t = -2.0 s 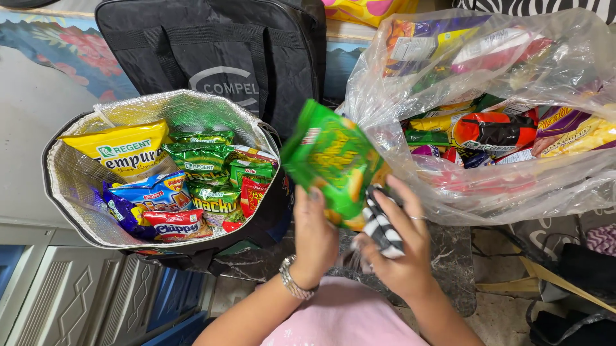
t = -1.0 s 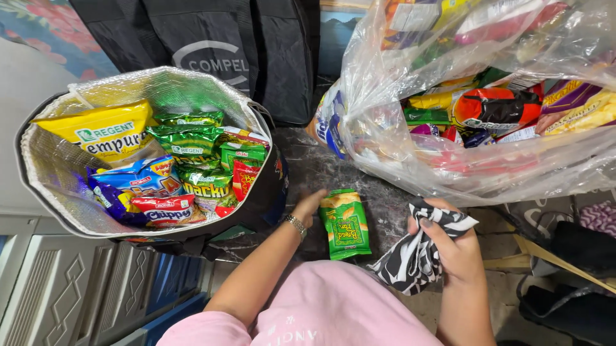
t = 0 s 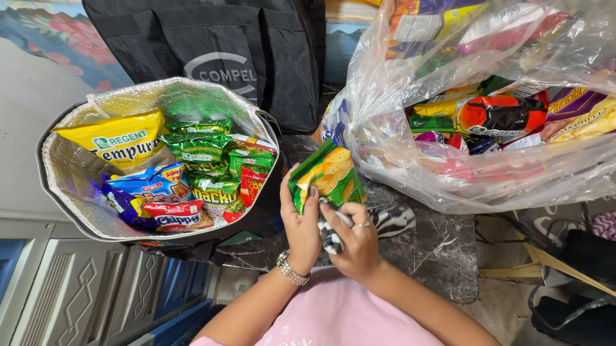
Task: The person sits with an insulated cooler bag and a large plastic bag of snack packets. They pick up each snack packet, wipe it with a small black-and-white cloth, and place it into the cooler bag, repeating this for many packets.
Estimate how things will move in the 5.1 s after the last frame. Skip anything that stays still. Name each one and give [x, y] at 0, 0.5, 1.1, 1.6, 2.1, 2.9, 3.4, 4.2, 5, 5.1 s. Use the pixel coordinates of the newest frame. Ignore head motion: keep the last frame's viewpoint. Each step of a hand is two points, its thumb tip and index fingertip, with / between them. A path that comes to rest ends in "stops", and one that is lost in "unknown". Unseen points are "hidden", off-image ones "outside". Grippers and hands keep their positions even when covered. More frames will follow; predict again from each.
green Bread Pan snack packet: [327, 180] [344, 195] [349, 201] [305, 206] [258, 198] [161, 165] [171, 178] [185, 144] [193, 134] [178, 124]
black-and-white patterned cloth: [361, 227] [388, 234] [397, 235] [336, 196] [276, 243] [189, 215] [242, 196] [223, 178] [210, 151] [209, 158]
left hand: [315, 194]/[301, 170] [313, 175]/[286, 140] [343, 242]/[357, 198] [281, 194]/[311, 170] [218, 196]/[261, 178] [105, 169]/[146, 137] [114, 152]/[156, 131] [188, 200]/[167, 146] [199, 181]/[189, 145] [189, 169]/[178, 138]
right hand: [331, 231]/[327, 198] [369, 209]/[368, 174] [393, 177]/[373, 175] [325, 213]/[319, 178] [249, 243]/[236, 210] [171, 220]/[145, 188] [220, 182]/[218, 157] [225, 186]/[193, 145] [210, 164]/[182, 125] [211, 163]/[186, 121]

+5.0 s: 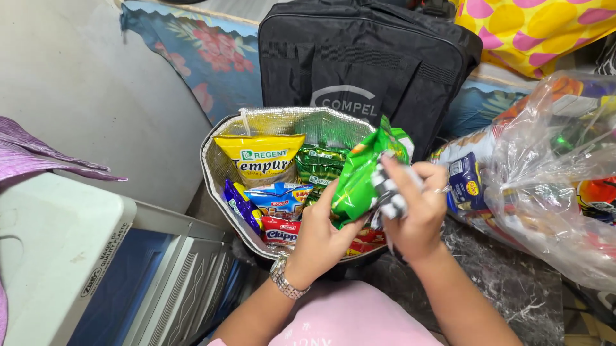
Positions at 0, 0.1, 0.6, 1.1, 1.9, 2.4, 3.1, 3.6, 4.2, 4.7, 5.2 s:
green Bread Pan snack packet: [366, 173] [359, 162] [324, 155] [325, 158] [361, 186] [365, 178] [335, 261] [332, 267] [327, 259] stops
black-and-white patterned cloth: [392, 195] [384, 201] [362, 238] [406, 220] [359, 259] [401, 241] [387, 306] [376, 307] [535, 271] [508, 262] [521, 265]
left hand: [363, 219]/[350, 180] [359, 207]/[345, 173] [309, 181]/[307, 163] [313, 186]/[313, 165] [350, 212]/[347, 168] [346, 193]/[323, 115] [339, 248]/[343, 245] [328, 259]/[338, 253] [424, 222]/[438, 203] [550, 250]/[560, 214] [468, 190]/[477, 202]
right hand: [375, 204]/[377, 168] [372, 202]/[378, 164] [351, 231]/[350, 205] [395, 209]/[395, 184] [362, 260]/[341, 242] [392, 240]/[382, 222] [379, 313]/[369, 303] [377, 320]/[362, 299] [546, 258]/[574, 230] [510, 257]/[517, 241] [514, 276]/[520, 252]

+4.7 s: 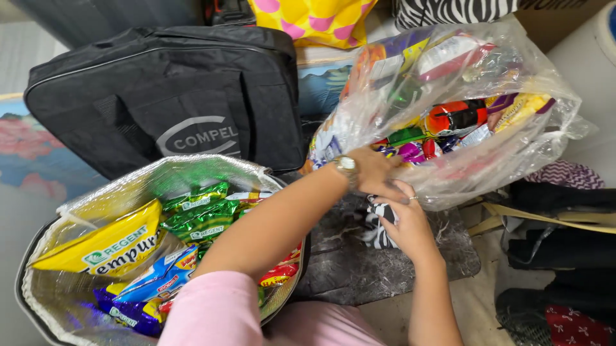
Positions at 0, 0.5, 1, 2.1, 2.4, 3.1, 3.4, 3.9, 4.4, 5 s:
black-and-white patterned cloth: [382, 223] [385, 227] [365, 240] [290, 282] [321, 248] [258, 304] [268, 283] [254, 290] [267, 257] [272, 240]
purple Happy peanut packet: hidden hidden hidden [247, 243] [211, 242] [236, 249] [239, 252] [232, 266] [234, 272] [237, 271]
left hand: [402, 200]/[403, 162] [327, 176]/[341, 180] [358, 160]/[356, 161] [209, 258]/[242, 225] [217, 269]/[203, 217] [247, 279]/[224, 227] [252, 286]/[227, 229] [189, 291]/[228, 242] [180, 284]/[225, 237] [183, 275]/[234, 237]
right hand: [382, 217]/[382, 201] [384, 238]/[379, 216] [367, 251]/[361, 229] [285, 270]/[275, 259] [308, 251]/[311, 230] [253, 290]/[234, 266] [262, 279]/[240, 258] [250, 280]/[232, 259] [258, 273]/[241, 249] [264, 253]/[245, 229]

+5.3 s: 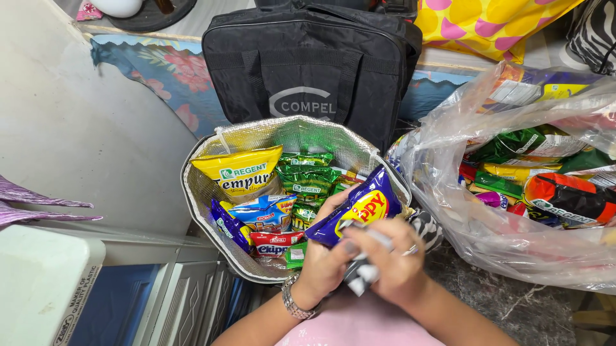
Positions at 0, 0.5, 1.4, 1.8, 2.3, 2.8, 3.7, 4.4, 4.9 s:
black-and-white patterned cloth: [366, 264] [397, 225] [393, 218] [361, 275] [376, 251] [358, 278] [408, 216] [357, 269] [374, 256]
purple Happy peanut packet: [358, 213] [340, 208] [334, 202] [327, 195] [369, 202] [363, 205] [371, 230] [346, 202] [342, 208]
left hand: [347, 234]/[353, 190] [324, 203]/[339, 186] [314, 200]/[328, 183] [308, 199]/[318, 179] [336, 217]/[350, 187] [368, 234]/[350, 176] [381, 260]/[376, 194] [326, 216]/[342, 191] [334, 225]/[339, 194]
right hand: [352, 251]/[355, 225] [388, 221]/[392, 200] [383, 223]/[387, 196] [356, 276]/[346, 252] [374, 240]/[368, 221] [356, 267]/[354, 245] [383, 225]/[392, 193] [347, 262]/[346, 243] [365, 250]/[369, 230]

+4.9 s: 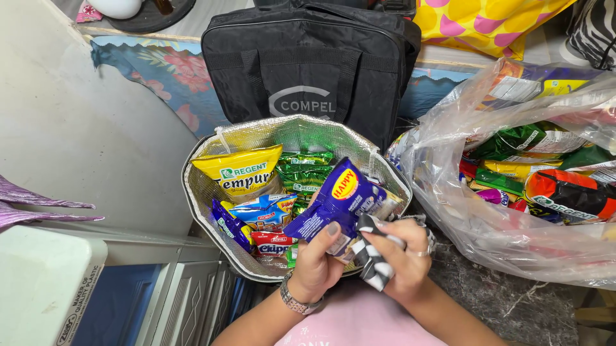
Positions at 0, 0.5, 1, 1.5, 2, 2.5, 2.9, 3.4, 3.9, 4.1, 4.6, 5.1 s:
black-and-white patterned cloth: [375, 255] [424, 277] [427, 295] [463, 313] [393, 301] [411, 262] [398, 285] [407, 273] [422, 261] [415, 264] [433, 217] [437, 288]
purple Happy peanut packet: [343, 208] [405, 229] [394, 260] [405, 273] [386, 239] [374, 233] [379, 235] [372, 235] [374, 237] [374, 238] [347, 220] [389, 255]
left hand: [334, 225]/[340, 194] [321, 280]/[351, 194] [362, 249]/[392, 237] [389, 304]/[398, 242] [375, 245]/[383, 216] [367, 239]/[373, 208] [373, 242]/[373, 208] [372, 242]/[370, 210] [372, 246]/[376, 216] [371, 246]/[372, 213] [354, 245]/[337, 198] [338, 316]/[380, 209]
right hand: [367, 249]/[370, 229] [420, 268]/[420, 248] [409, 290]/[401, 248] [446, 314]/[443, 301] [391, 280]/[387, 262] [394, 265]/[399, 242] [385, 281]/[387, 259] [401, 268]/[402, 247] [404, 257]/[410, 237] [409, 259]/[410, 235] [416, 221]/[420, 202] [422, 295]/[410, 281]

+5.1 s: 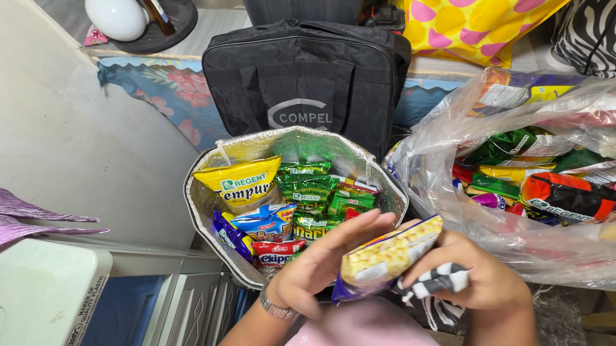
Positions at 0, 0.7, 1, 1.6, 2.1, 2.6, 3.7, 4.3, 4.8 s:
black-and-white patterned cloth: [435, 290] [424, 249] [428, 232] [409, 252] [388, 300] [413, 243] [384, 270] [402, 282] [394, 292]
purple Happy peanut packet: [387, 258] [377, 231] [379, 234] [358, 222] [367, 232] [349, 216] [319, 200] [358, 218] [371, 242]
left hand: [337, 314]/[376, 212] [381, 248]/[375, 197] [382, 250]/[379, 201] [378, 256]/[369, 194] [337, 213]/[365, 191] [352, 225]/[334, 174] [267, 220]/[296, 173] [344, 234]/[351, 210] [359, 234]/[371, 228]
right hand: [420, 297]/[408, 284] [402, 255]/[403, 227] [410, 249]/[405, 219] [387, 255]/[391, 234] [385, 286]/[379, 279] [393, 249]/[395, 227] [376, 258]/[371, 238] [404, 284]/[377, 266] [392, 302]/[375, 286]

